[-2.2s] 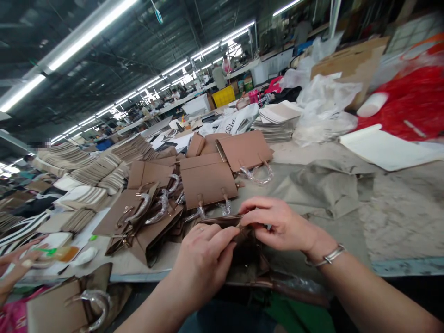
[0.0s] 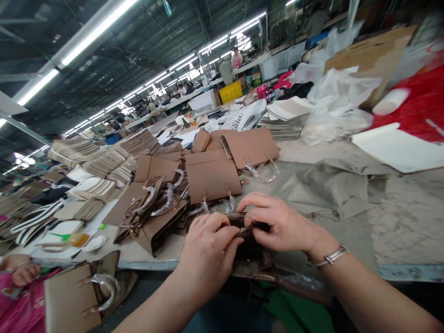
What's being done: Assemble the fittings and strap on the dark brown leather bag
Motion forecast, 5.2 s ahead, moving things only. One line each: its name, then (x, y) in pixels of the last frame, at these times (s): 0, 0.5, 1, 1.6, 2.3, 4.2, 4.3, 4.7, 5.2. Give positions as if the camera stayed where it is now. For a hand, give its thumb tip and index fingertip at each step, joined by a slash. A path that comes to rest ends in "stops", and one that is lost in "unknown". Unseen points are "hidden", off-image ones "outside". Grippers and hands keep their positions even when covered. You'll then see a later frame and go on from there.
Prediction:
dark brown leather handbag: (247, 256) (247, 252) (249, 254) (247, 250) (248, 254) (240, 245) (241, 250) (236, 244) (229, 243)
left hand: (237, 237)/(239, 236) (232, 230)/(235, 235) (235, 232)/(238, 216) (233, 225)/(236, 231) (232, 231)/(238, 235) (235, 215)/(233, 218) (231, 217)/(230, 222) (222, 214)/(225, 218) (220, 217)/(218, 223)
right hand: (257, 228)/(250, 231) (257, 224)/(246, 220) (257, 225)/(251, 227) (254, 222)/(249, 211) (252, 228)/(249, 229) unknown

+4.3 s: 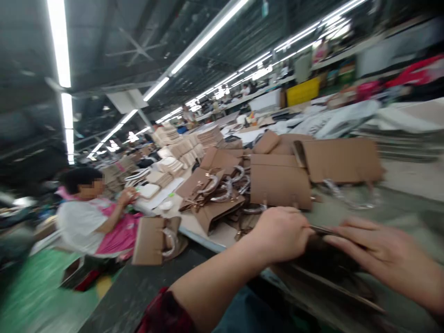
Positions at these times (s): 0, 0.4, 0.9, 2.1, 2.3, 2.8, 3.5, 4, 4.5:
dark brown leather handbag: (323, 273) (317, 264) (304, 258) (306, 269) (305, 269) (312, 271) (330, 276) (327, 275) (321, 270)
left hand: (313, 233)/(306, 236) (299, 224)/(301, 230) (295, 226)/(291, 231) (284, 216)/(281, 223) (285, 217)/(282, 223) (289, 241)/(283, 202) (299, 221)/(299, 216) (298, 214)/(299, 220) (294, 214)/(293, 221)
right hand: (332, 243)/(319, 236) (317, 247)/(316, 231) (316, 231)/(315, 237) (304, 234)/(307, 221) (307, 226)/(311, 235) (315, 224)/(317, 232) (339, 232)/(349, 244) (324, 241)/(333, 235) (322, 220)/(328, 230)

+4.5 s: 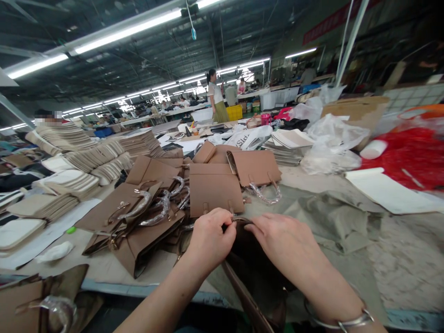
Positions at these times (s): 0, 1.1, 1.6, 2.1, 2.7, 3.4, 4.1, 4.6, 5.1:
dark brown leather handbag: (254, 277) (255, 278) (258, 284) (261, 290) (265, 289) (262, 289) (258, 273) (254, 279) (267, 283)
left hand: (230, 224)/(229, 232) (235, 228)/(232, 224) (174, 246)/(179, 230) outside (236, 236)/(240, 237) (231, 227)/(235, 235) (242, 239)/(239, 236) (225, 241)/(227, 207) (236, 237)/(237, 227)

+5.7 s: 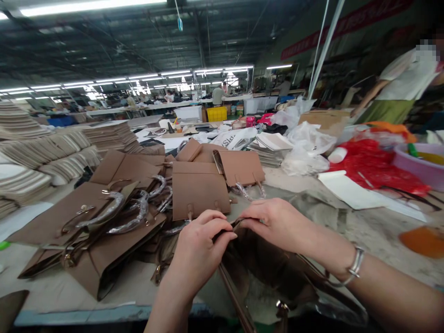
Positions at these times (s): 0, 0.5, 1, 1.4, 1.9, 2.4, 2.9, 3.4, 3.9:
dark brown leather handbag: (262, 273) (263, 274) (263, 270) (248, 275) (247, 273) (244, 282) (245, 282) (240, 281) (249, 283)
left hand: (229, 232)/(234, 232) (223, 227)/(227, 232) (223, 226)/(227, 231) (222, 242)/(220, 237) (224, 238)/(224, 243) (219, 233)/(224, 239) (218, 233)/(221, 242) (220, 234)/(222, 240) (222, 228)/(225, 236)
right hand: (246, 221)/(241, 223) (244, 219)/(243, 225) (240, 223)/(234, 221) (243, 223)/(239, 227) (246, 221)/(240, 227) (243, 221)/(236, 226) (232, 229)/(225, 216) (235, 225)/(229, 228) (233, 223)/(229, 227)

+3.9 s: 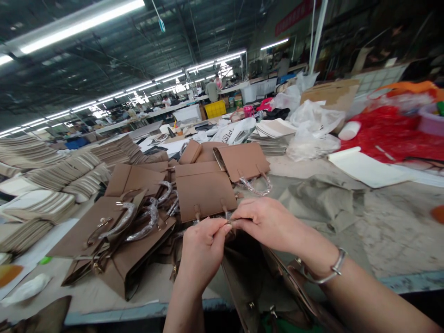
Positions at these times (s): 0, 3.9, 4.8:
dark brown leather handbag: (257, 277) (274, 291) (308, 285)
left hand: (225, 226)/(230, 233) outside/(251, 292) (276, 269)/(278, 249)
right hand: (236, 220)/(232, 224) (298, 317)/(290, 275) outside

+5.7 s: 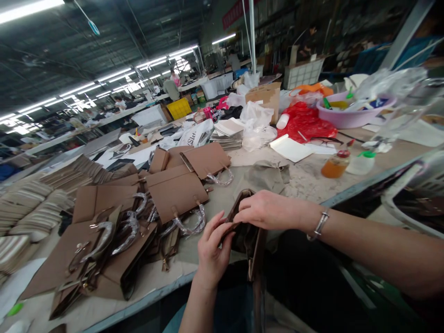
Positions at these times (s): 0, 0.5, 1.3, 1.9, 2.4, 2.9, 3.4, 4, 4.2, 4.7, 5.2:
dark brown leather handbag: (246, 241) (252, 241) (250, 241) (253, 234) (258, 233) (258, 231) (261, 229) (262, 232) (263, 232) (264, 227) (265, 226)
left hand: (229, 233)/(232, 225) (233, 233)/(239, 229) (236, 231)/(225, 214) (234, 226)/(227, 208) (235, 226)/(231, 210) (241, 220)/(242, 211) (243, 214)/(244, 209) (244, 209)/(243, 212) (240, 208)/(241, 215) (246, 201)/(245, 205) (248, 198)/(246, 193)
right hand: (245, 221)/(239, 224) (251, 222)/(247, 225) (244, 215)/(248, 219) (249, 217)/(253, 211) (253, 202)/(257, 203) (252, 199)/(255, 201) (262, 196)/(260, 200) (257, 193)/(257, 198) (254, 194)/(256, 198) (266, 195)/(261, 182) (261, 189)/(262, 192)

